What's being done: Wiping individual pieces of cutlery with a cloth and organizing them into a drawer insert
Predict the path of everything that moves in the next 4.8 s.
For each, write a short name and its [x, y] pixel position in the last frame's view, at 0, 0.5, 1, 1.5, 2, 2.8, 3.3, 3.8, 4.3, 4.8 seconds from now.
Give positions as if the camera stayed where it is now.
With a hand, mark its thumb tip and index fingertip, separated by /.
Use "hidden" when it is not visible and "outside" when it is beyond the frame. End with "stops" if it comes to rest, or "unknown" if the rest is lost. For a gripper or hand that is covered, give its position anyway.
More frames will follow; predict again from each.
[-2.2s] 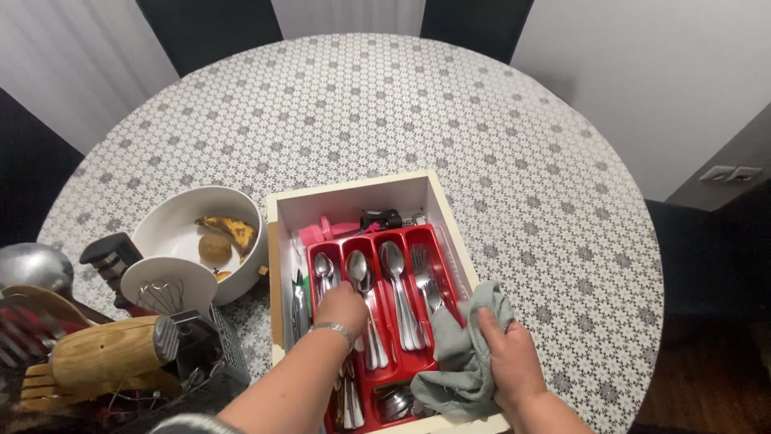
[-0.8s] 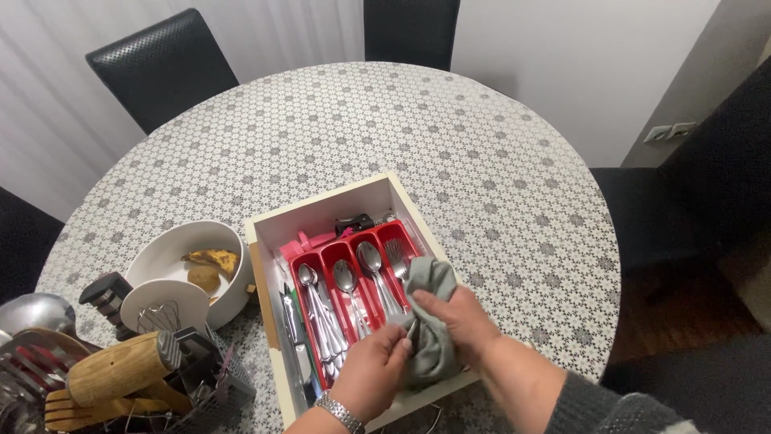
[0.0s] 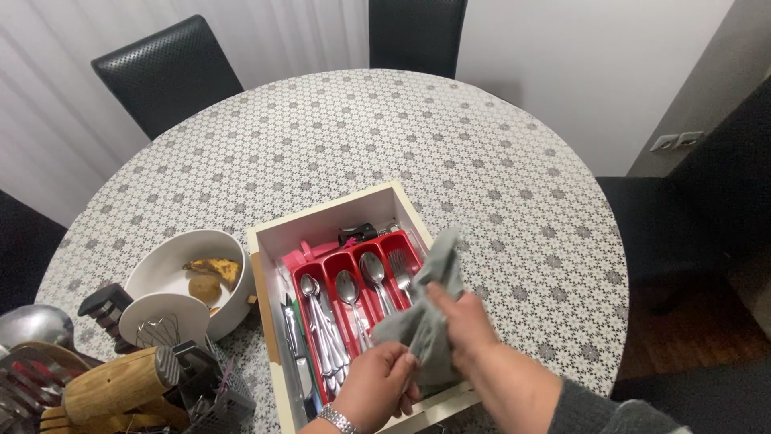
grey-green cloth: [428, 316] [452, 323] [450, 328] [448, 330] [445, 333] [435, 349] [442, 331] [450, 314] [449, 322] [432, 320]
steel tablespoon: [410, 344] [383, 293] [384, 290] [385, 293] [385, 293] hidden hidden hidden hidden hidden
steel tablespoon: hidden [354, 304] [354, 304] [354, 302] [359, 296] [414, 355] [419, 360] [423, 338] [415, 327] [413, 317]
left hand: [411, 353]/[418, 372] [382, 327]/[396, 338] [393, 323]/[396, 337] [350, 325]/[356, 324] [362, 306]/[369, 315] [409, 371]/[414, 391] [412, 376]/[419, 396] [414, 361]/[423, 363] [406, 348]/[415, 349] [414, 340]/[417, 348]
right hand: [421, 289]/[411, 302] [470, 280]/[457, 293] [463, 291]/[458, 304] [460, 292]/[455, 306] [457, 288]/[441, 313] [427, 325]/[421, 323] [434, 304]/[430, 313] [425, 280]/[439, 284] [417, 285]/[427, 278] [414, 281]/[423, 279]

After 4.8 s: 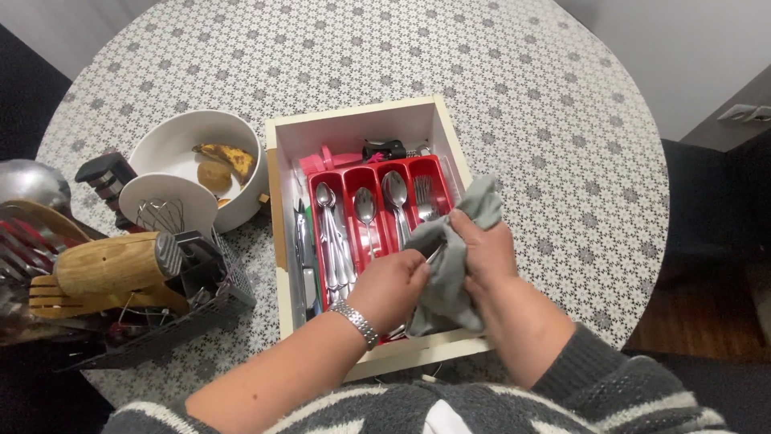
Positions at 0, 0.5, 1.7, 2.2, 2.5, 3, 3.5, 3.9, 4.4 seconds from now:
grey-green cloth: [453, 259] [480, 273] [465, 275] [443, 272] [463, 278] [450, 283] [468, 275] [469, 272] [470, 266]
steel tablespoon: [434, 253] [392, 226] [403, 225] [403, 225] [403, 225] [403, 225] [403, 225] [403, 225] hidden
smaller steel spoon: [367, 225] [367, 225] [368, 232] [423, 271] [432, 290] [424, 296] [371, 244] [376, 233] [371, 225]
left hand: [431, 275]/[431, 284] [393, 256]/[399, 264] [369, 234]/[368, 240] [423, 288]/[429, 299] [425, 304]/[424, 321] [424, 300]/[422, 321] [379, 284]/[373, 278] [384, 267]/[384, 269] [401, 233]/[405, 236]
right hand: [444, 216]/[451, 216] [487, 230]/[496, 241] [478, 242]/[474, 260] [426, 253]/[428, 239] [466, 235]/[463, 249] [456, 239]/[455, 245] [471, 241]/[471, 255] [466, 244]/[466, 254] [470, 241]/[470, 244]

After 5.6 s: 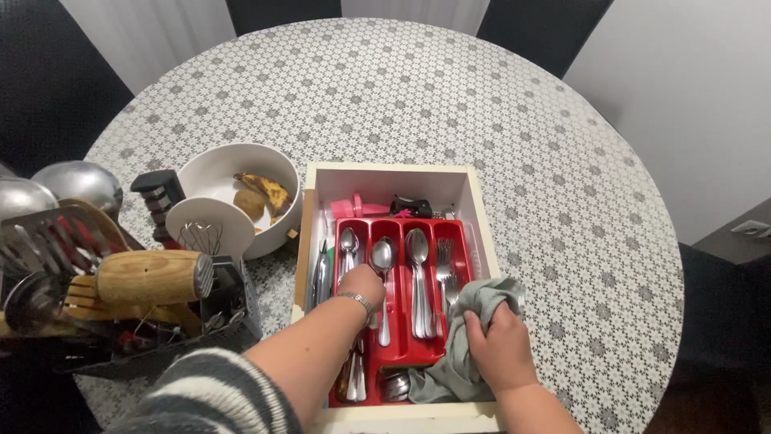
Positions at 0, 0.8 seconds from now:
left hand: [376, 297]/[375, 295] [418, 272]/[412, 277]

